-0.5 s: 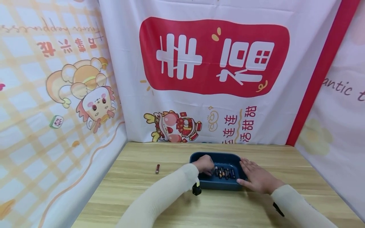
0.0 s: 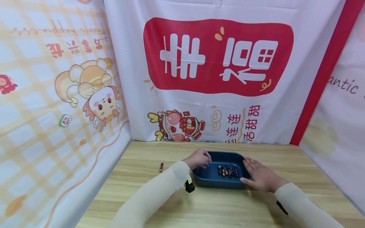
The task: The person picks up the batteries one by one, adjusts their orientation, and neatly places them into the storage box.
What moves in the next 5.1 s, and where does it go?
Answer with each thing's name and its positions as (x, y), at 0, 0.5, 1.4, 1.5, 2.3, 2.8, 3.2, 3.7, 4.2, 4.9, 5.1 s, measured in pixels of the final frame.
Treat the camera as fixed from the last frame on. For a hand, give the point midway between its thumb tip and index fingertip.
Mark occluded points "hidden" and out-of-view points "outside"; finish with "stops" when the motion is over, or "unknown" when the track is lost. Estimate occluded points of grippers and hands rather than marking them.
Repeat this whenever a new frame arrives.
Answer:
red and black battery: (161, 167) (161, 167) (161, 167) (161, 167) (161, 167) (162, 168) (164, 166) (168, 164) (172, 161) (185, 157) (189, 157)
left hand: (208, 160) (199, 157) (175, 162) (172, 162) (158, 163) (158, 165) (162, 167) (163, 164) (171, 159) (184, 154) (187, 153)

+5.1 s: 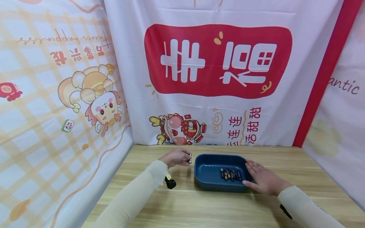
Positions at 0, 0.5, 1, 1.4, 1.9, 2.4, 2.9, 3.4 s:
red and black battery: (190, 160) (199, 161) (207, 163) (212, 166) (215, 170) (217, 173) (221, 174) (221, 175)
left hand: (189, 156) (198, 157) (206, 161) (211, 164) (214, 167) (216, 171) stops

